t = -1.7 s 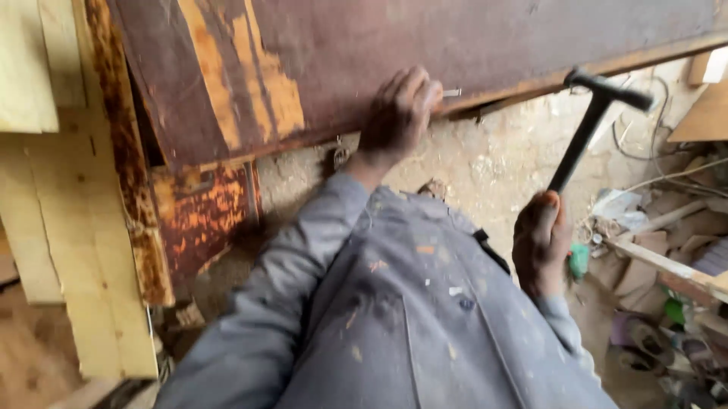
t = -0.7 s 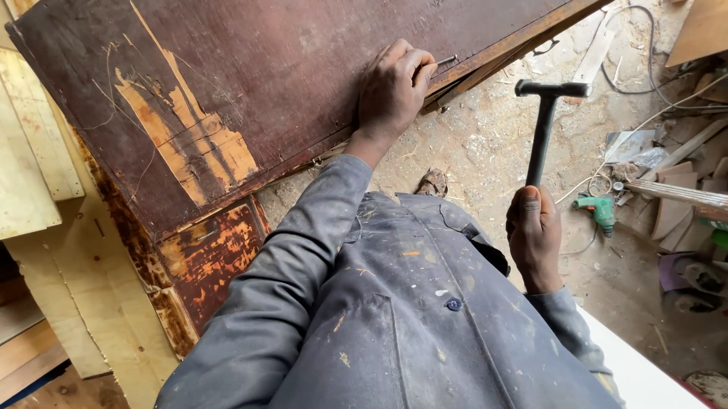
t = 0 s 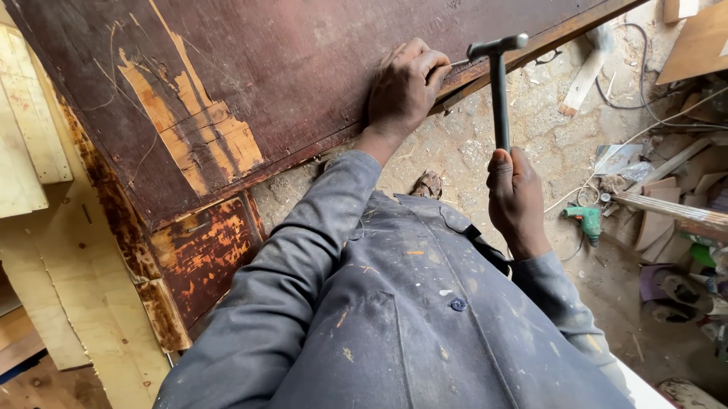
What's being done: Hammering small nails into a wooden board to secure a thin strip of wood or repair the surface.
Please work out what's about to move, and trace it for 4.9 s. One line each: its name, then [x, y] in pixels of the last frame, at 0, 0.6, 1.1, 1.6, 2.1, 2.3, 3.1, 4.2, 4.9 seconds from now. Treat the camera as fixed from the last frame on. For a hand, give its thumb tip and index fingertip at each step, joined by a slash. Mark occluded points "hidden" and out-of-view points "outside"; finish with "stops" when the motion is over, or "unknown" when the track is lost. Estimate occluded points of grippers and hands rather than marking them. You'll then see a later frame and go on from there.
black metal hammer: [500, 102] [563, 78] [556, 88] [577, 158] [643, 161] [628, 146] [629, 34] outside outside
long steel nail: [457, 64] [461, 65] [456, 48] [476, 47] [541, 39] [541, 36] [540, 20] outside outside
left hand: [448, 67]/[445, 69] [450, 66]/[444, 69] [446, 59]/[440, 68] [462, 56]/[458, 56] [525, 41]/[524, 44] [526, 42]/[525, 45] [526, 22]/[521, 29] outside outside
right hand: [501, 150]/[494, 175] [546, 153]/[531, 183] [546, 156]/[534, 185] [564, 199]/[553, 223] [636, 203]/[622, 224] [624, 189]/[613, 214] [632, 99]/[616, 128] outside/[701, 66] outside

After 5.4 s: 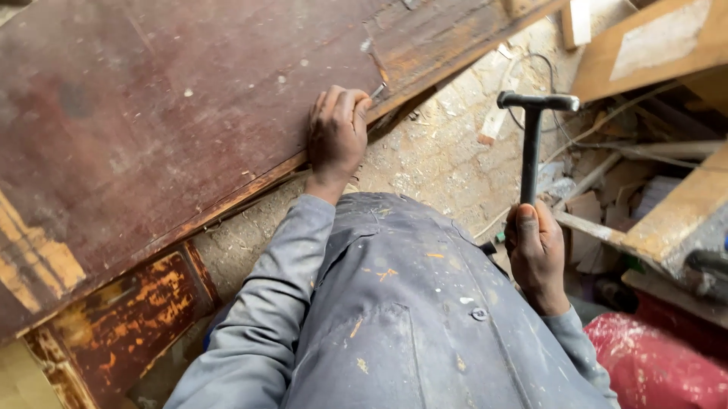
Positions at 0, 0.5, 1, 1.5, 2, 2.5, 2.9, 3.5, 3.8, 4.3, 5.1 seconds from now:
black metal hammer: [530, 157] [527, 153] [486, 107] [490, 92] [479, 104] [550, 118] [568, 124] [511, 78] [604, 75] [577, 85] outside
long steel nail: [377, 92] [421, 60] [416, 49] [421, 61] [425, 64] [428, 55] [466, 29] [464, 33] [463, 31] [461, 20] outside
left hand: [370, 100]/[366, 103] [411, 67]/[409, 64] [406, 62]/[402, 63] [411, 63]/[409, 66] [412, 64]/[413, 66] [417, 62]/[417, 64] [455, 35]/[454, 36] [453, 40]/[451, 40] [452, 40]/[448, 42] [454, 25]/[449, 34] outside
right hand: [529, 204]/[511, 229] [513, 198]/[495, 218] [482, 158]/[476, 188] [491, 136]/[485, 163] [491, 151]/[481, 166] [542, 159]/[521, 187] [555, 169]/[536, 193] [515, 125]/[506, 148] [545, 129]/[533, 142] [556, 126]/[529, 151] [699, 13]/[676, 57]

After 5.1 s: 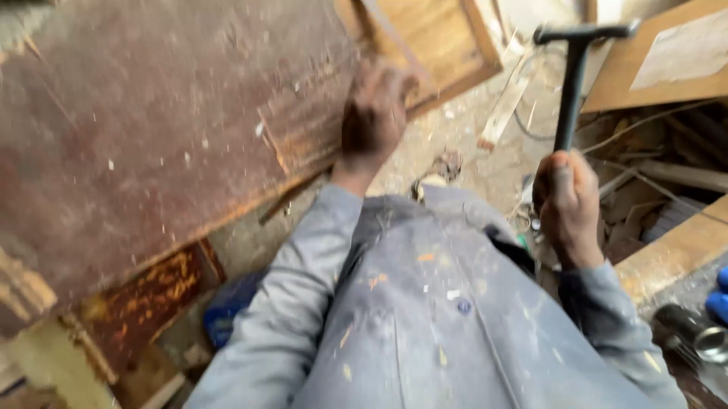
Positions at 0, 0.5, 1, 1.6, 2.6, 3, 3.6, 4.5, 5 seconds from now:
black metal hammer: [569, 98] [529, 121] [488, 74] [471, 117] [469, 140] [447, 152] [466, 155] [444, 166] [457, 168]
long steel nail: [419, 80] [351, 65] [354, 139] [392, 105] [390, 104] [393, 105] [391, 107] stops
left hand: [412, 77]/[409, 79] [329, 61]/[330, 67] [337, 133]/[337, 134] [381, 104]/[381, 104] [376, 110]/[377, 110] [381, 111]/[381, 110] [379, 109]/[377, 109] [375, 120]/[377, 116] [378, 113]/[381, 113]
right hand: [564, 152]/[546, 189] [524, 167]/[517, 191] [464, 134]/[470, 149] [456, 164]/[461, 172] [465, 190]/[458, 198] [454, 199]/[459, 210] [463, 202]/[454, 214] [449, 212]/[451, 228] [457, 216]/[462, 231]

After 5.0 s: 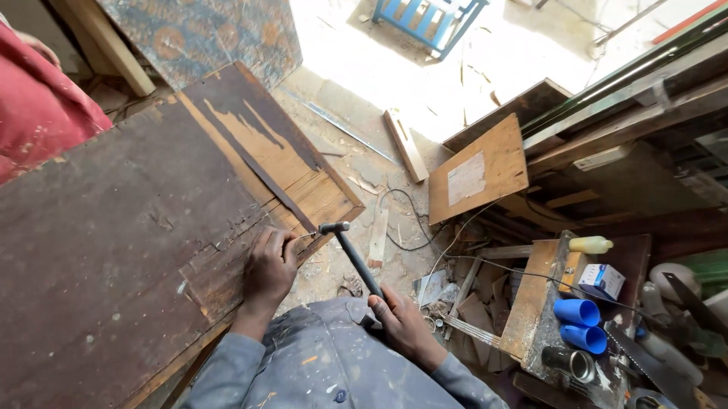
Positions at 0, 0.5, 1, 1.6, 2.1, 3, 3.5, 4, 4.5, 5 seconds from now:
black metal hammer: [358, 265] [361, 258] [354, 260] [402, 239] [407, 236] [443, 238] [394, 239] [392, 222] [389, 216] [468, 225]
long steel nail: [305, 236] [310, 235] [301, 237] [304, 241] [302, 237] [343, 206] [340, 206] [337, 206] [337, 199] [337, 197]
left hand: [292, 240]/[294, 240] [298, 239]/[292, 240] [293, 240]/[291, 241] [293, 239]/[290, 243] [297, 240]/[293, 243] [333, 208]/[332, 209] [331, 209]/[329, 211] [329, 210]/[326, 211] [329, 207]/[327, 210] [328, 203]/[327, 205]
right hand: [369, 299]/[377, 312] [381, 294]/[377, 296] [369, 290]/[368, 301] [399, 282]/[400, 293] [408, 273]/[402, 296] [443, 273]/[432, 288] [401, 274]/[401, 291] [404, 267]/[405, 276] [402, 255]/[408, 268] [472, 252]/[467, 271]

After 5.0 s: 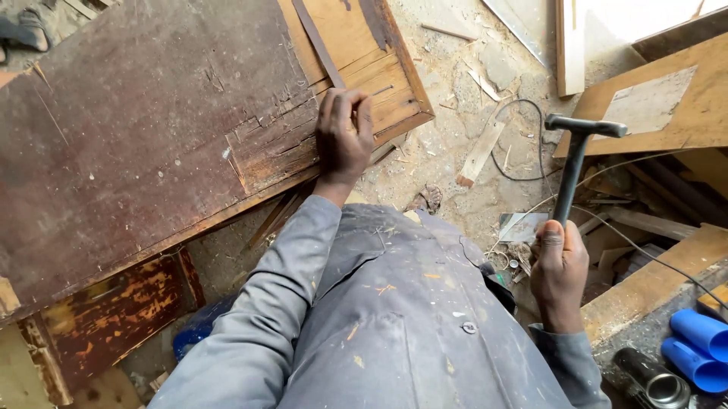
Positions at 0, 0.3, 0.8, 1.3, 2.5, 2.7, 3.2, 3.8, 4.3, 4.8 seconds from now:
black metal hammer: [569, 177] [599, 161] [506, 84] outside outside outside outside outside outside outside
long steel nail: [381, 91] [384, 83] [370, 37] [353, 17] [393, 21] [391, 23] [389, 25] [399, 23] [395, 17] [392, 23]
left hand: [368, 97]/[367, 98] [371, 84]/[366, 87] [356, 46]/[357, 55] [344, 24]/[345, 30] [386, 35]/[392, 43] [388, 30]/[389, 43] [389, 32]/[388, 44] [392, 27]/[392, 42] [393, 23]/[391, 35] [391, 24]/[391, 36]
right hand: [554, 216]/[536, 237] [582, 204]/[561, 224] [519, 115]/[528, 140] outside outside outside outside outside outside outside

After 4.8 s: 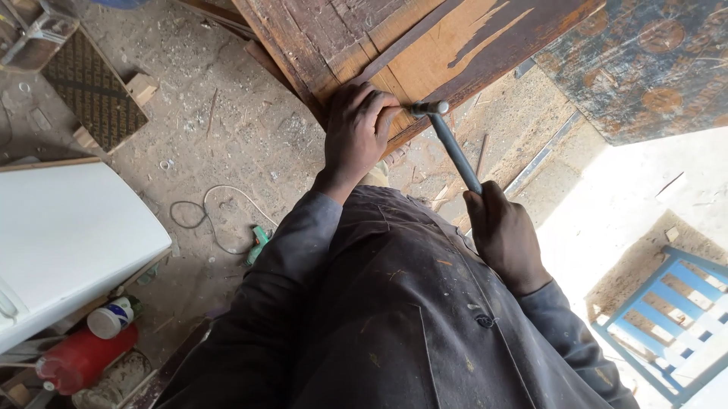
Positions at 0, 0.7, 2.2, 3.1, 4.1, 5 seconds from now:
black metal hammer: [456, 155] [505, 182] [511, 129] [632, 177] [568, 197] [563, 174]
long steel nail: [406, 107] [406, 109] [469, 73] [468, 69] [503, 43] [515, 9]
left hand: [404, 107]/[396, 108] [401, 106]/[393, 105] [456, 73]/[450, 76] [455, 66]/[449, 72] [491, 47]/[483, 47] [501, 15]/[495, 26]
right hand: [473, 194]/[478, 207] [499, 217]/[493, 229] [507, 180]/[504, 204] [541, 197]/[529, 201] [551, 229]/[527, 252] [548, 220]/[533, 245]

